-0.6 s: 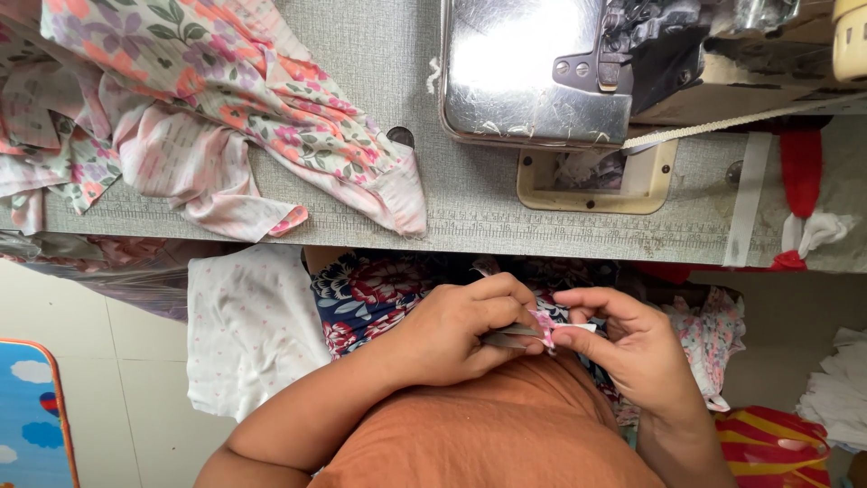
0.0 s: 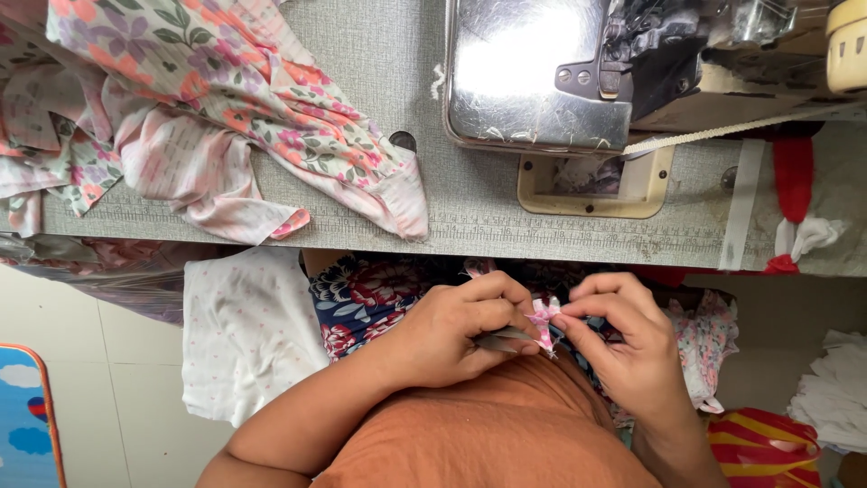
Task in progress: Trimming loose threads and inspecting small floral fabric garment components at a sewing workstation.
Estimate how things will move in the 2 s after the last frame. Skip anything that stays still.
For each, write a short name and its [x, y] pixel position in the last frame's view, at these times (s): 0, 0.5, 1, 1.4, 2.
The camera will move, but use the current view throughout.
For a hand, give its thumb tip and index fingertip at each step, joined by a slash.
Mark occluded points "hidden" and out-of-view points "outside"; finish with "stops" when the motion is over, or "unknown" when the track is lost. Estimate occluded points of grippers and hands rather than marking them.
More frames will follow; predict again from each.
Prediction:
small pink floral fabric piece: [543, 320] [538, 331] [517, 341] [518, 355] [537, 344]
metal thread snips: [505, 339] [486, 371] [471, 387] [467, 376] [475, 357]
left hand: [532, 350]/[537, 334] [509, 359]/[524, 356] [501, 375]/[509, 370] [491, 372]/[504, 367] [515, 379]/[523, 371]
right hand: [562, 320]/[564, 315] [558, 343]/[568, 335] [539, 345]/[525, 331] [531, 363]/[544, 369] [539, 352]/[551, 282]

